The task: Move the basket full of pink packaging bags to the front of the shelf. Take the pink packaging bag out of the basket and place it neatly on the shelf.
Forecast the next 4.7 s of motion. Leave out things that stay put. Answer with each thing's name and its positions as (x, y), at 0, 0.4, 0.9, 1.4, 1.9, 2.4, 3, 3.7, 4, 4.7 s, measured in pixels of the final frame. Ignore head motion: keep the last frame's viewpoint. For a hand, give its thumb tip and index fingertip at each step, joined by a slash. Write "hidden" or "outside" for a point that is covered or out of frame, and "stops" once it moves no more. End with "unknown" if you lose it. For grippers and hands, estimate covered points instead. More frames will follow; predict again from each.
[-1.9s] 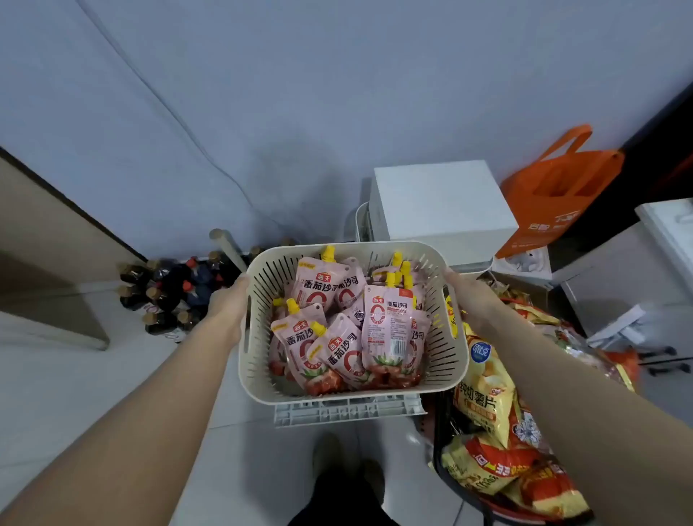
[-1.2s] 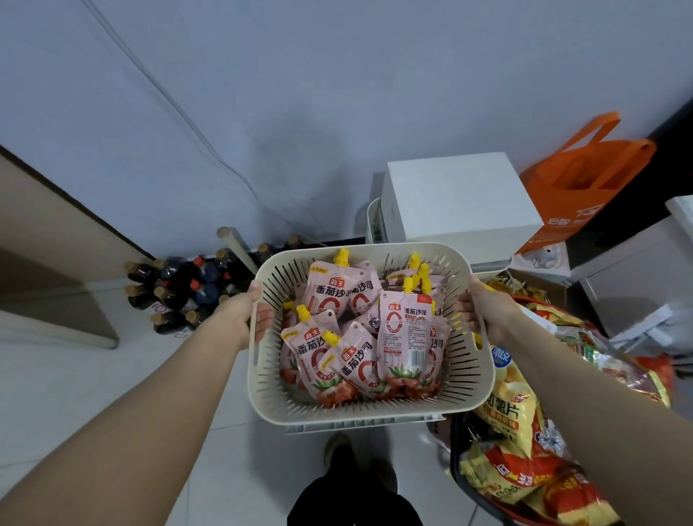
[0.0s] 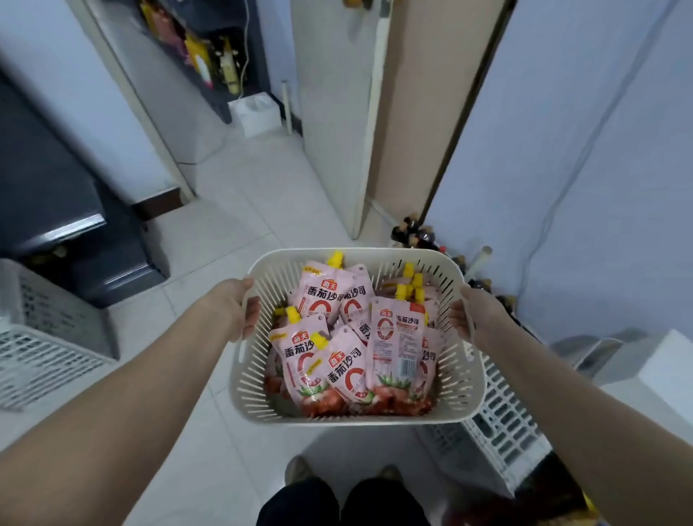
white plastic basket: (358, 336) (205, 326) outside outside outside outside outside outside stops
pink ketchup pouch: (395, 344) (395, 344) (395, 344) (395, 344) (395, 344) (395, 344) (395, 344) (395, 344) outside outside
pink ketchup pouch: (350, 370) (350, 370) (350, 370) (350, 370) (350, 370) (350, 370) (350, 370) (350, 370) outside outside
left hand: (256, 283)/(257, 298) (54, 328)/(56, 341) outside outside outside outside outside outside outside outside
right hand: (460, 287)/(451, 303) (281, 237)/(278, 252) (53, 232)/(49, 249) outside outside outside outside outside outside outside

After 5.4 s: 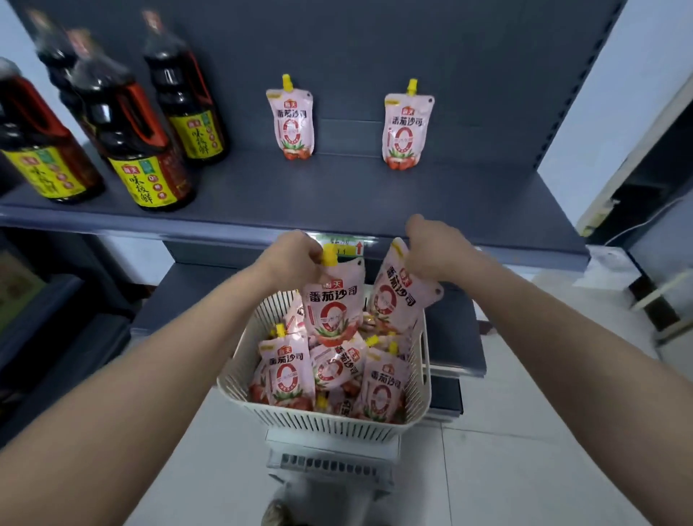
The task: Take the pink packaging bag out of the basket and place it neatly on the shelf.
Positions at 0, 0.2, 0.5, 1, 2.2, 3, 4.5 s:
pink ketchup pouch: (403, 291) (424, 254) (484, 200) (533, 156) (508, 155) (523, 130) (523, 130)
pink ketchup pouch: (334, 300) (350, 255) (387, 200) (432, 161) (451, 152) (465, 132) (465, 132)
left hand: (326, 279)/(317, 277) (344, 224)/(337, 219) (382, 149)/(374, 149) (449, 107)/(450, 104) (460, 115)/(466, 111) (463, 93)/(469, 84) (338, 344)/(336, 323)
right hand: (407, 249)/(412, 249) (453, 201)/(442, 207) (516, 129)/(495, 130) (587, 83)/(570, 83) (550, 104)/(529, 103) (557, 80)/(544, 68) (390, 343)/(393, 349)

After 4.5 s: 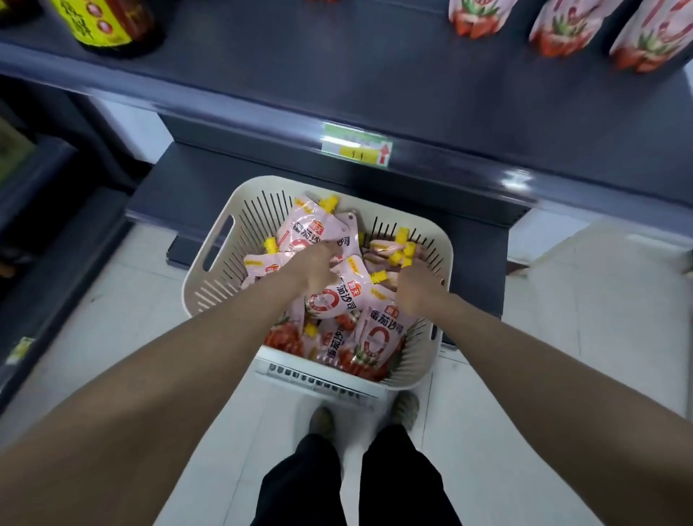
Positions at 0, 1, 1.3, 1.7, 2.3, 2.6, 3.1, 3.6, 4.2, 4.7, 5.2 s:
pink ketchup pouch: (338, 293) (323, 263) (331, 165) (357, 23) outside (542, 8) (555, 27) (544, 41) (542, 52) (550, 50) (557, 45)
pink ketchup pouch: (378, 331) (369, 291) (406, 184) outside outside outside outside outside outside outside outside
left hand: (337, 277)/(339, 250) (314, 250)/(321, 244) (314, 152)/(320, 140) outside outside outside outside outside outside outside (598, 2)/outside
right hand: (400, 287)/(402, 293) (382, 263)/(378, 260) (445, 149)/(454, 153) outside outside outside outside outside outside outside outside

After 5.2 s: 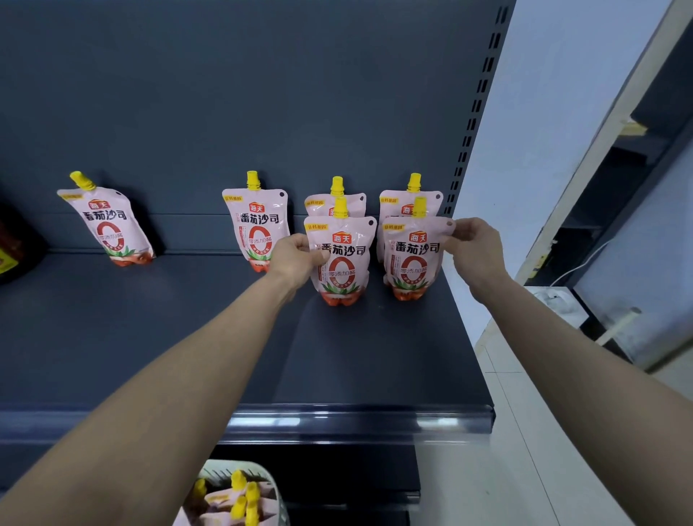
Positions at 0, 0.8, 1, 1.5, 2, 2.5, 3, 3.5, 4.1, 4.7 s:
pink ketchup pouch: (341, 260) (349, 243) stops
pink ketchup pouch: (414, 258) (410, 243) stops
pink ketchup pouch: outside outside outside (120, 523) (122, 525) (42, 508) (120, 367) (299, 304) (331, 301) (336, 296)
pink ketchup pouch: outside outside outside outside outside (149, 489) (245, 357) (412, 289) stops
left hand: (327, 257)/(323, 248) (122, 437)/(124, 415) outside/(81, 506) outside/(91, 495) outside/(106, 519) (9, 521)/(21, 509) (85, 378)/(97, 345) (280, 307)/(286, 290) (319, 301)/(320, 288) (325, 296)/(326, 283)
right hand: (447, 239)/(449, 226) (192, 434)/(199, 410) (163, 510)/(177, 481) outside/(176, 511) outside (131, 493)/(139, 497) (243, 357)/(244, 405) (423, 282)/(426, 297) (438, 287)/(435, 278) (436, 282)/(431, 272)

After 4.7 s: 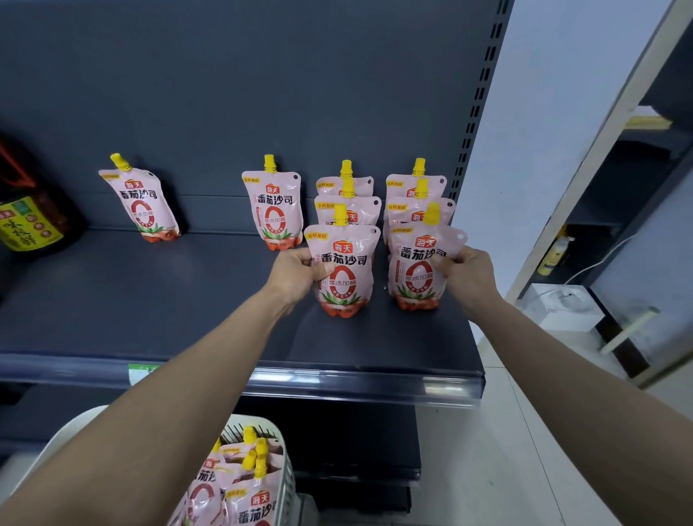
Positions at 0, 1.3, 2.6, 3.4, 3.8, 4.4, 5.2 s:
pink ketchup pouch: outside outside outside outside (143, 515) (222, 338) (341, 301)
pink ketchup pouch: (253, 505) (253, 505) hidden outside (196, 522) (311, 348) (447, 315)
left hand: (332, 267)/(333, 258) (293, 267)/(288, 252) outside outside/(138, 524) (120, 500)/(110, 488) (180, 334)/(184, 316) (328, 294)/(327, 276)
right hand: (435, 258)/(431, 249) (471, 249)/(492, 232) unknown

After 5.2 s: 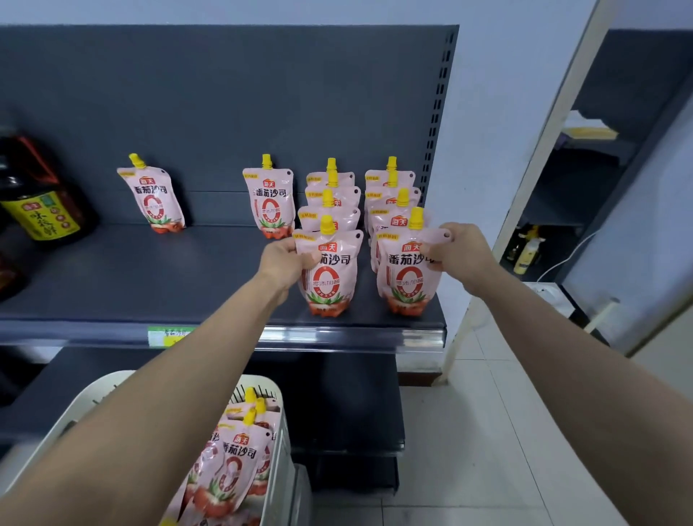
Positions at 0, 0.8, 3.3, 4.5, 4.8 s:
pink ketchup pouch: (410, 270) (404, 276) hidden (396, 262) (396, 262)
pink ketchup pouch: hidden hidden (146, 497) (95, 291) (112, 238)
pink ketchup pouch: (231, 469) (231, 469) (229, 467) (197, 263) (228, 212)
left hand: (317, 258)/(316, 247) (319, 267)/(317, 253) (142, 480)/(140, 465) (102, 281)/(114, 270) (115, 230)/(121, 218)
right hand: (423, 250)/(428, 249) (418, 269)/(414, 249) (210, 455)/(246, 451) (208, 240)/(202, 238) (244, 194)/(237, 190)

